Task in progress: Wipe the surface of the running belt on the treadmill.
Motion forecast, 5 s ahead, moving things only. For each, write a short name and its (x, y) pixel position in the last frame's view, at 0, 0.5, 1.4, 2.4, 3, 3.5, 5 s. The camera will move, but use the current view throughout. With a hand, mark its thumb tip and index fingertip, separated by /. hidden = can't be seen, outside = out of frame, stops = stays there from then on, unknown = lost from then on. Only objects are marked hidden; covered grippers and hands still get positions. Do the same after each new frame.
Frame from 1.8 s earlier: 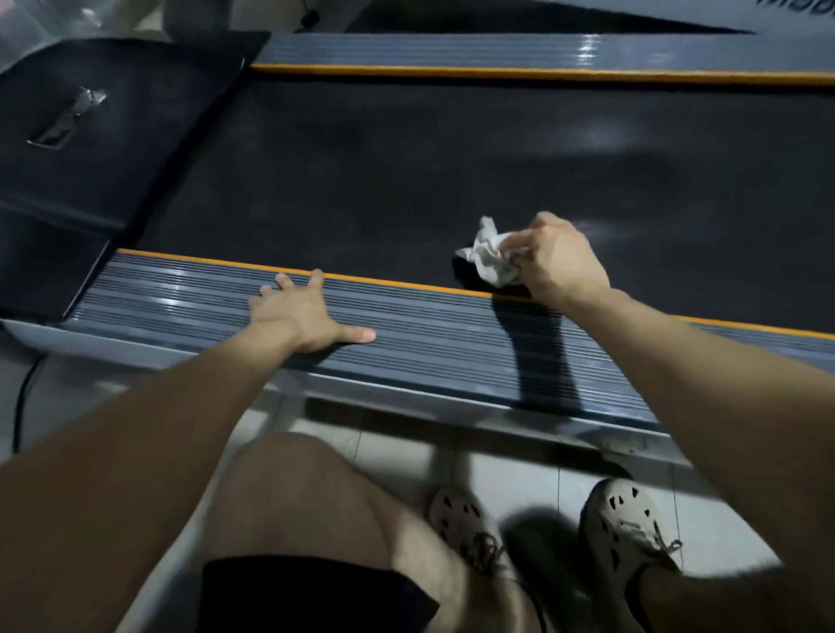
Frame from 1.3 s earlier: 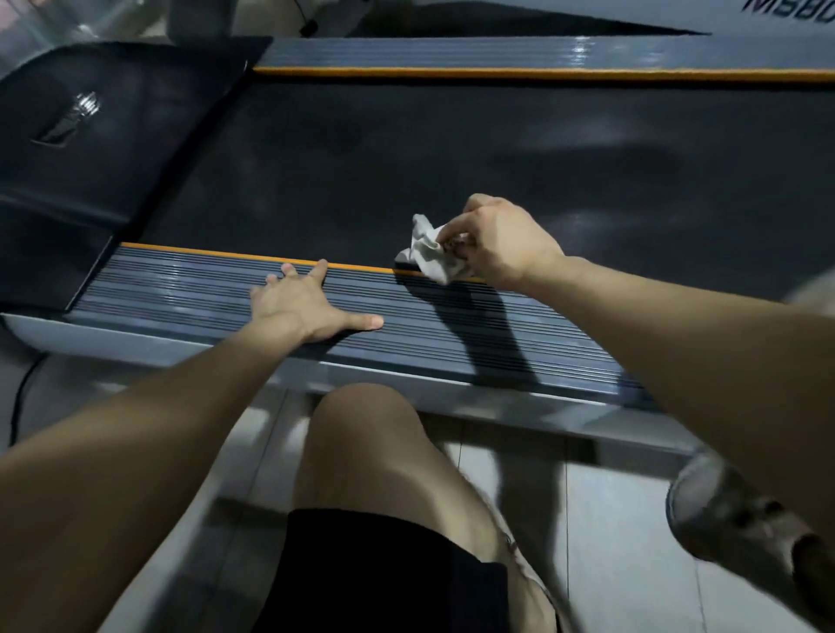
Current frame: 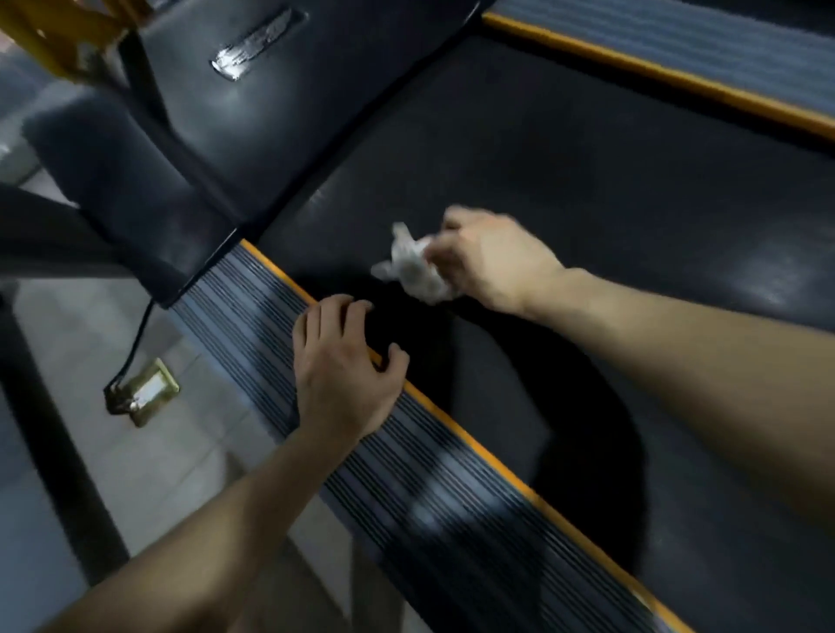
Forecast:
crumpled white wipe: (415, 266) (416, 299) (342, 285) (404, 138) (337, 240) (399, 165) (341, 153)
left hand: (391, 343)/(364, 312) (377, 336)/(346, 296) (406, 404)/(297, 296) (382, 363)/(265, 282) (385, 357)/(269, 280) (373, 286)/(298, 251) (370, 293)/(298, 255)
right hand: (438, 276)/(426, 272) (438, 305)/(419, 298) (384, 290)/(365, 294) (429, 142)/(431, 147) (370, 251)/(351, 243) (422, 179)/(411, 173) (356, 164)/(351, 164)

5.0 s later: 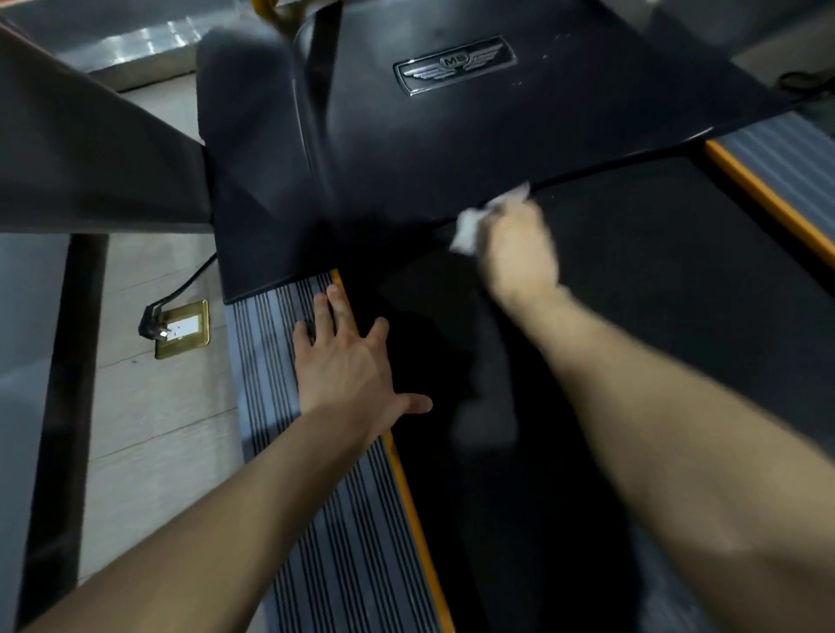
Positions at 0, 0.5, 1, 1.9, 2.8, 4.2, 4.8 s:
crumpled white wipe: (483, 219) (430, 282) (553, 322) (496, 526) outside (461, 280) (651, 177)
left hand: (438, 396)/(385, 309) (442, 394)/(387, 305) (452, 393)/(382, 303) (486, 602)/(406, 394) outside/(700, 509) (488, 404)/(467, 268) (486, 397)/(470, 259)
right hand: (493, 239)/(487, 233) (475, 305)/(463, 297) (594, 375)/(568, 352) (552, 598)/(511, 568) outside (496, 295)/(473, 286) (666, 217)/(663, 203)

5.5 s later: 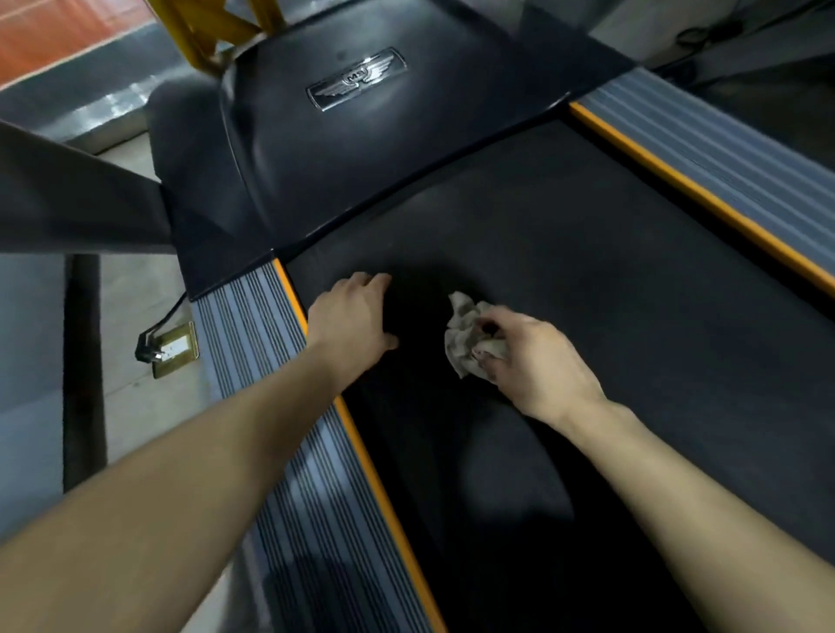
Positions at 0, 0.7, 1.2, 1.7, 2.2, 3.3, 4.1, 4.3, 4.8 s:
crumpled white wipe: (471, 338) (496, 424) (478, 443) (482, 336) (462, 325) (348, 161) (394, 133) (242, 198) (184, 279)
left hand: (399, 340)/(386, 266) (474, 421)/(486, 390) (453, 434)/(475, 408) (390, 386)/(373, 305) (403, 364)/(388, 255) (258, 292)/(243, 246) (283, 310)/(245, 262) (290, 373)/(207, 339) (287, 379)/(199, 337)
right hand: (488, 353)/(475, 320) (523, 436)/(508, 394) (474, 462)/(452, 389) (487, 351)/(494, 323) (483, 333)/(476, 315) (354, 170)/(356, 164) (401, 134)/(398, 129) (257, 197)/(249, 194) (224, 266)/(181, 262)

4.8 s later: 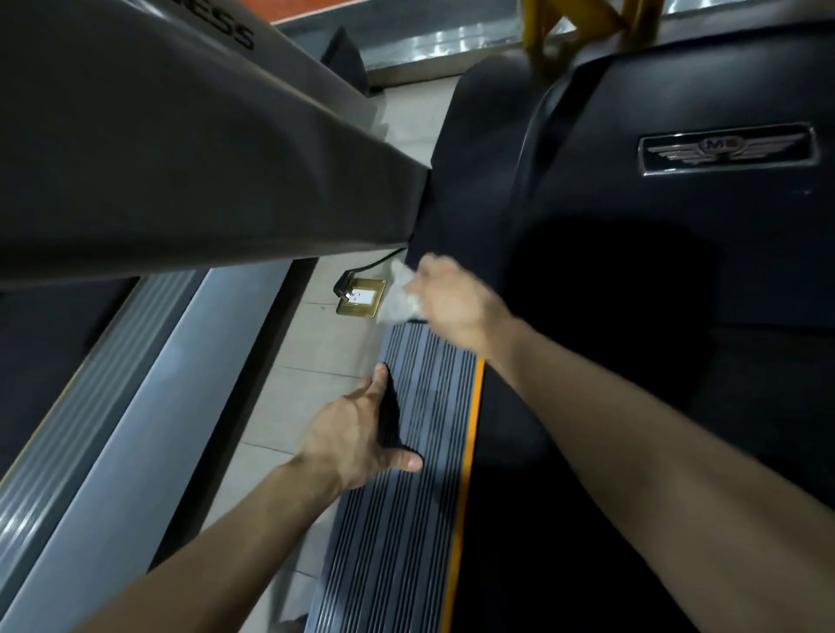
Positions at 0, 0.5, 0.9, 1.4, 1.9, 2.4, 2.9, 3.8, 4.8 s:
crumpled white wipe: (398, 295) (519, 228) (674, 250) outside outside outside outside (714, 243) outside
left hand: (426, 466)/(380, 359) (425, 467)/(380, 358) (427, 458)/(399, 364) (568, 361)/(588, 279) (596, 376)/(598, 282) (598, 374)/(596, 281) (738, 369)/(769, 275) (674, 315)/(688, 222) (668, 319)/(687, 249)
right hand: (437, 302)/(404, 277) (546, 247)/(539, 236) (690, 283)/(679, 262) outside outside (773, 321)/(808, 290) outside (728, 293)/(710, 254) outside

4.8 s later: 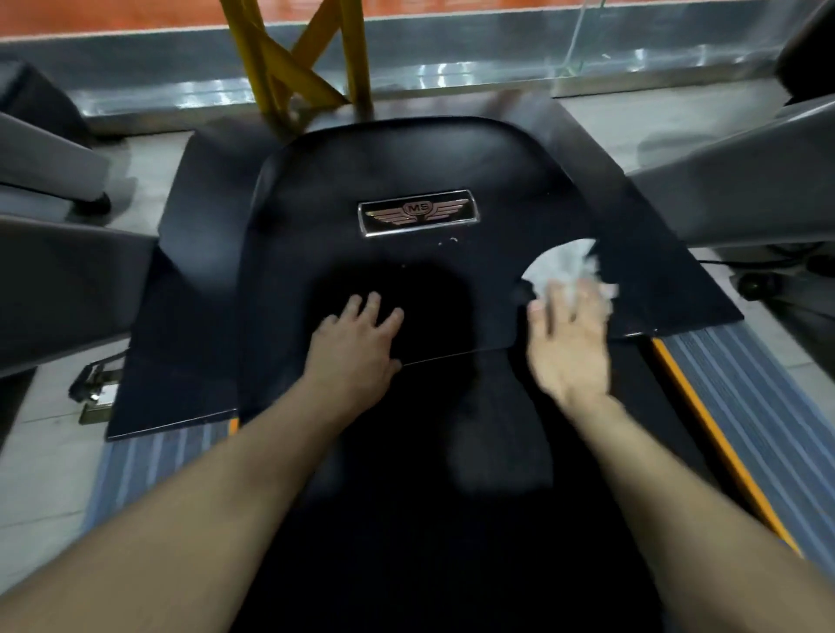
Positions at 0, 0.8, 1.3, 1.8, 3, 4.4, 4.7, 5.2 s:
crumpled white wipe: (568, 273) (394, 257) (159, 413) (100, 472) (167, 366) (205, 296) (187, 320) (294, 276)
left hand: (403, 363)/(404, 298) (232, 499)/(257, 421) (194, 588)/(191, 467) (193, 585)/(197, 476) (159, 425)/(188, 386) (229, 316)/(233, 282) (215, 357)/(218, 317) (303, 321)/(326, 299)
right hand: (530, 301)/(547, 283) (410, 295)/(399, 284) (213, 426)/(179, 411) (166, 466)/(137, 450) (318, 402)/(291, 351) (315, 396)/(287, 352) (314, 387)/(289, 349) (395, 343)/(376, 316)

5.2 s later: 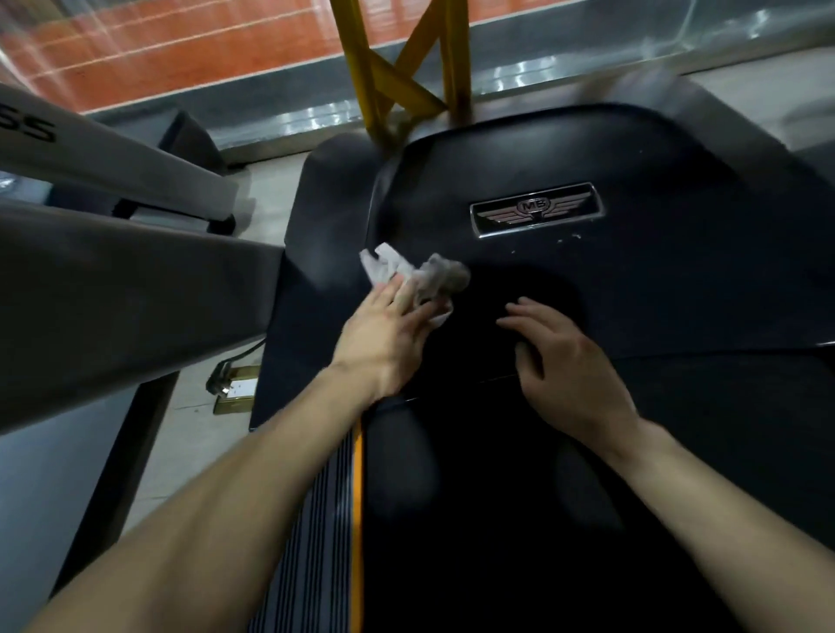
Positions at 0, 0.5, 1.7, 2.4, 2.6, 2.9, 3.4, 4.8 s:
crumpled white wipe: (415, 278) (407, 299) (763, 248) outside outside outside (759, 269) outside
left hand: (425, 323)/(443, 301) (381, 348)/(388, 307) (432, 361)/(444, 272) (493, 375)/(495, 292) (500, 360)/(502, 315) (542, 358)/(587, 298) (535, 342)/(591, 298) (607, 367)/(631, 316)
right hand: (522, 346)/(501, 318) (433, 316)/(392, 283) (722, 287)/(712, 285) outside (821, 434)/(824, 420) outside (771, 306)/(772, 265) outside

